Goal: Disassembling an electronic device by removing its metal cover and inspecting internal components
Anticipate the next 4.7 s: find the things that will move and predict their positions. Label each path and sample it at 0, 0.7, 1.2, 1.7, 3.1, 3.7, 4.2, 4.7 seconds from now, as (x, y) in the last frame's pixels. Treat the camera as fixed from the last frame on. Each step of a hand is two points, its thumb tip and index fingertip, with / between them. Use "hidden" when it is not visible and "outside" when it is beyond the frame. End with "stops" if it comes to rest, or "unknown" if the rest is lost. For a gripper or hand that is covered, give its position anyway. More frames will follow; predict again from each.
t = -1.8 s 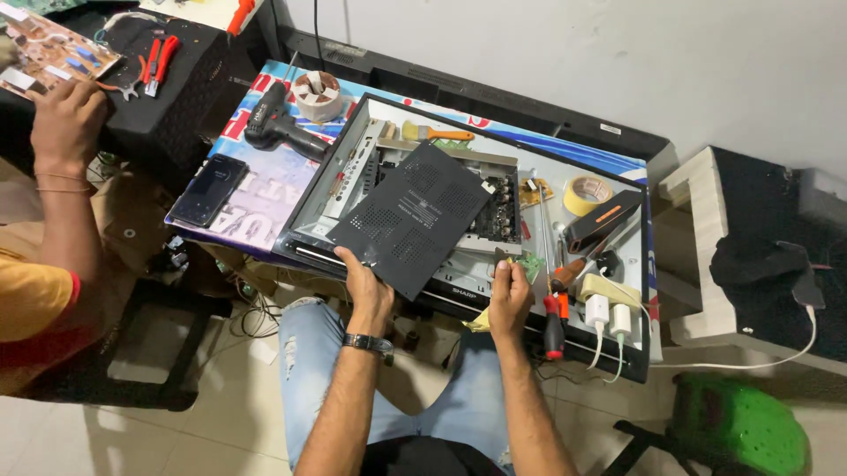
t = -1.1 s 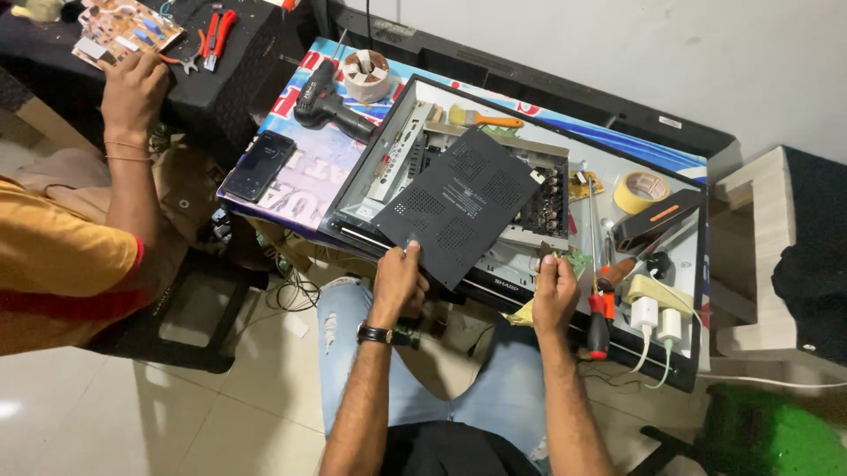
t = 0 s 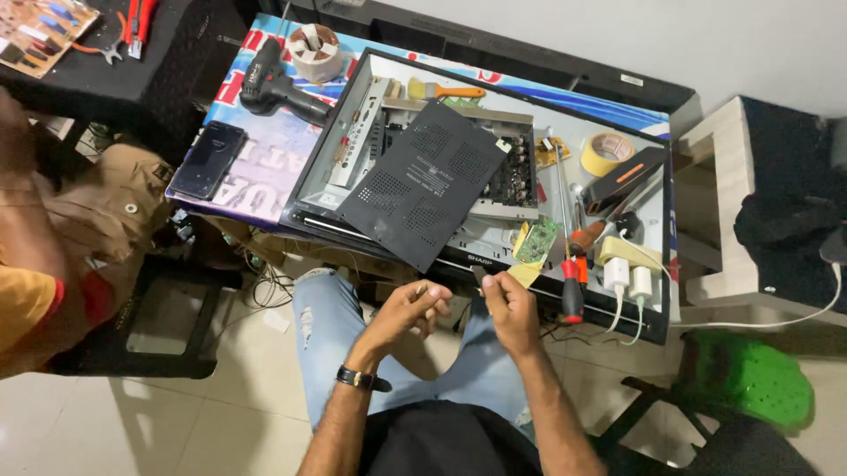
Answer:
metal blade with yellow taped handle: (480, 278) (506, 273) (505, 270) (408, 336) (343, 263) (358, 257) stops
small white tissue wad: hidden hidden hidden hidden (432, 301) (389, 238) (358, 234) (374, 239)
left hand: (438, 290)/(446, 298) (455, 288)/(452, 299) (511, 294)/(508, 265) (413, 326)/(421, 319) (348, 264)/(362, 263) (375, 252)/(372, 253) stops
right hand: (487, 279)/(482, 297) (512, 279)/(506, 296) (511, 268)/(499, 277) (413, 327)/(405, 347) (424, 324)/(417, 291) (393, 244)/(388, 234) (367, 239)/(365, 232) (381, 243)/(382, 238)

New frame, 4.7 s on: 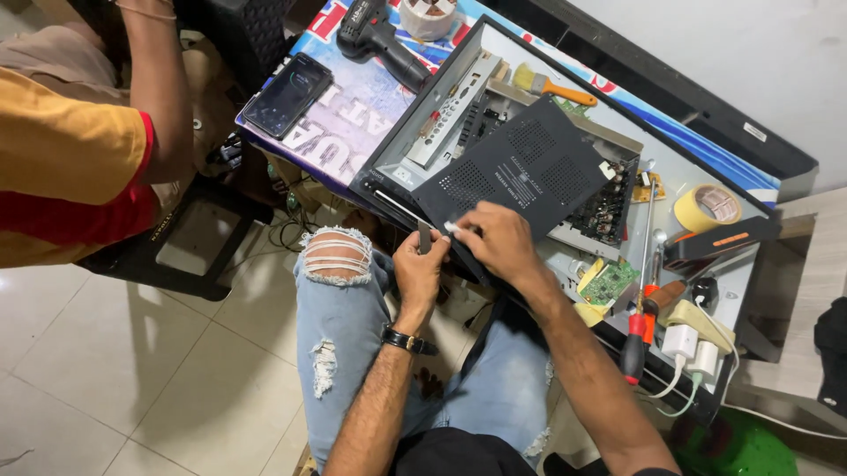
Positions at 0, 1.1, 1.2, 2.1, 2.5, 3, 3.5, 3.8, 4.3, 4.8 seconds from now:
small white tissue wad: (453, 229) (455, 236) (440, 215) (447, 217) (446, 213) (450, 212) (448, 212) (446, 214) (444, 228) (470, 357)
right hand: (459, 235)/(461, 231) (463, 245)/(465, 240) (448, 223)/(451, 218) (447, 227)/(454, 221) (448, 224)/(455, 216) (454, 222)/(462, 215) (453, 226)/(460, 217) (453, 224)/(458, 217) (454, 231)/(458, 228) (475, 368)/(473, 363)

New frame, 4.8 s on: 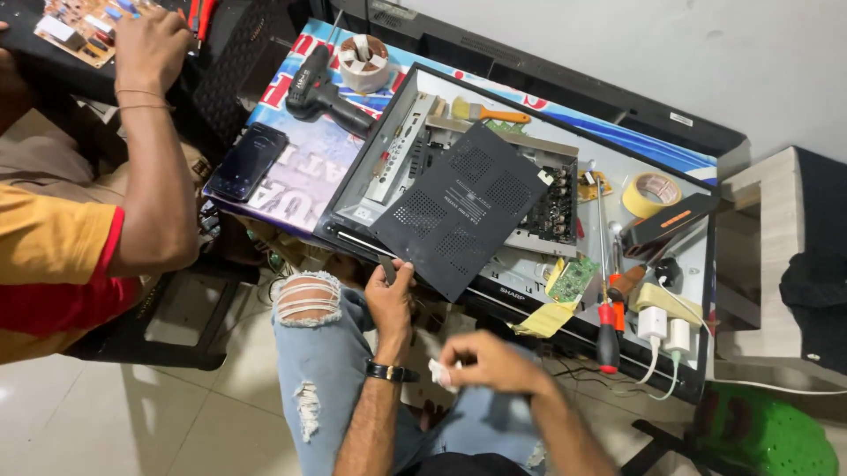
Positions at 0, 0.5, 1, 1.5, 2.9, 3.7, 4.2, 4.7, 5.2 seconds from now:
black perforated metal cover: (459, 210) (459, 210) (459, 210) (454, 212) (477, 191) (533, 93) (516, 97) (625, 202) (666, 254)
metal blade with yellow taped handle: (388, 271) (422, 307) (480, 303) (560, 256) (547, 254) (545, 253) (524, 260) (520, 262) (515, 263)
small white tissue wad: (441, 373) (460, 359) hidden hidden (543, 285) (543, 282) hidden hidden hidden
left hand: (405, 267)/(404, 267) (417, 292)/(423, 293) (481, 294)/(488, 285) (427, 183)/(400, 177) (428, 191)/(419, 197) (467, 150)/(462, 143) (477, 142)/(471, 153) (579, 211)/(570, 221) (626, 263)/(619, 272)
right hand: (447, 383)/(446, 378) (458, 356)/(445, 354) (463, 329)/(455, 323) (541, 268)/(541, 286) (532, 268)/(536, 283) (531, 270)/(536, 279) (517, 271)/(525, 281) (509, 282)/(514, 281) (508, 269)/(515, 285)

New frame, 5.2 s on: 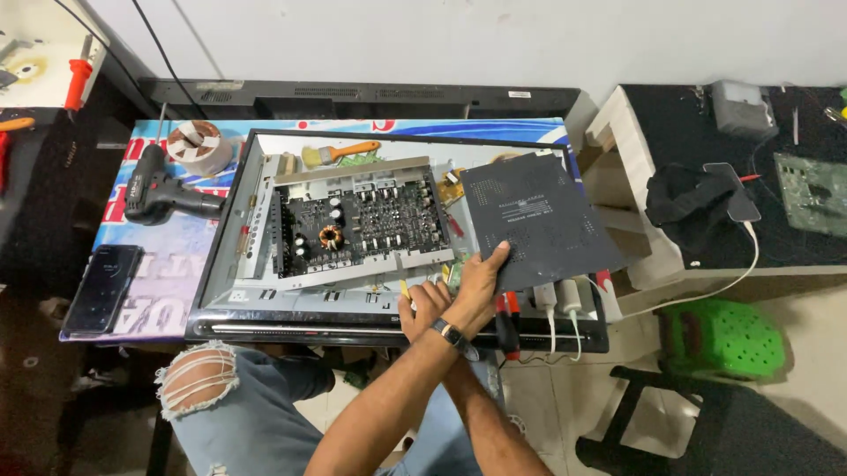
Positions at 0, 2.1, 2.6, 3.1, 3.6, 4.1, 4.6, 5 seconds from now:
black perforated metal cover: (537, 219) (496, 202) stops
metal blade with yellow taped handle: (404, 284) (397, 285) (399, 279) (450, 218) (434, 222) (433, 242) (353, 258) (325, 259)
small white tissue wad: hidden (411, 318) (413, 308) hidden hidden hidden (369, 311) hidden
right hand: (399, 293)/(412, 306) (398, 305)/(410, 311) (399, 299)/(408, 304) (439, 241)/(443, 252) (428, 249)/(430, 258) (435, 265)/(433, 268) (359, 283)/(355, 288) (375, 297)/(383, 271)

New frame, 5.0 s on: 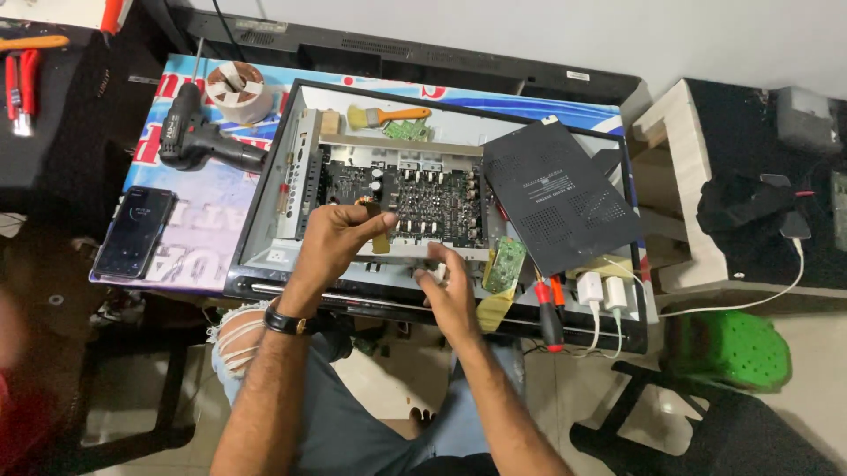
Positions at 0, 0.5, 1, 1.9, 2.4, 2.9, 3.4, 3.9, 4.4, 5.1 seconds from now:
metal blade with yellow taped handle: (380, 230) (425, 253) (473, 243) (455, 253) (436, 254) (441, 257) (438, 254) (438, 254) (440, 253) (448, 251)
left hand: (397, 221)/(386, 241) (441, 252)/(441, 249) (442, 271)/(444, 248) (356, 239)/(356, 244) (344, 248)/(343, 249) (396, 262)/(394, 262) (356, 249)/(358, 258) (348, 247)/(348, 254) (412, 250)/(409, 258) (430, 248)/(424, 257)
right hand: (417, 274)/(425, 248) (424, 268)/(414, 255) (467, 250)/(450, 230) (449, 267)/(438, 257) (437, 275)/(430, 258) (437, 277)/(431, 259) (435, 274)/(430, 259) (434, 273)/(428, 256) (434, 267)/(428, 252) (444, 266)/(436, 256)

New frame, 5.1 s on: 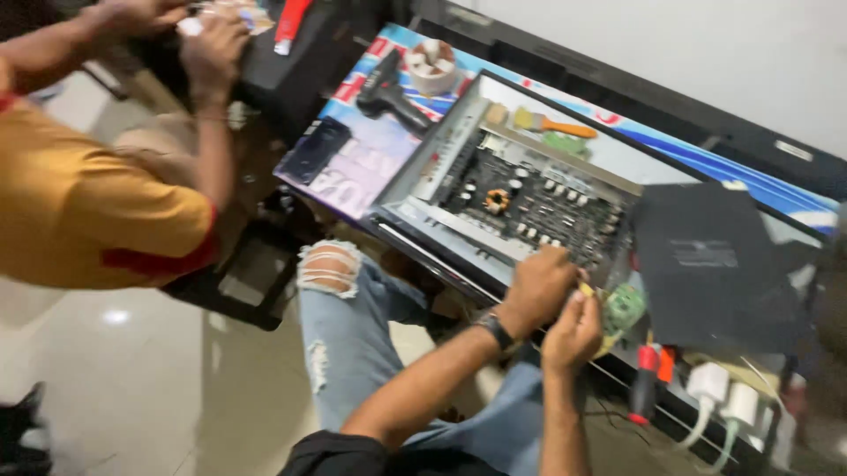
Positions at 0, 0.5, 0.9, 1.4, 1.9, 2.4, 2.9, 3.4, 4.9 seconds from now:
metal blade with yellow taped handle: (590, 284) (599, 287) (624, 306) (598, 283) (585, 284) (566, 267) (588, 284) (582, 276) (574, 278)
left hand: (574, 274)/(563, 280) (526, 254)/(521, 258) (595, 291)/(590, 288) (489, 244)/(484, 248) (565, 282)/(557, 281) (450, 213)/(448, 221) (551, 280)/(544, 286) (479, 232)/(480, 238) (469, 225)/(470, 238)
right hand: (580, 296)/(575, 285) (588, 301)/(584, 281) (609, 318)/(604, 290) (592, 301)/(590, 282) (573, 300)/(574, 280) (560, 289)/(563, 279) (581, 303)/(576, 289) (575, 295)/(566, 285) (566, 297)/(564, 285)

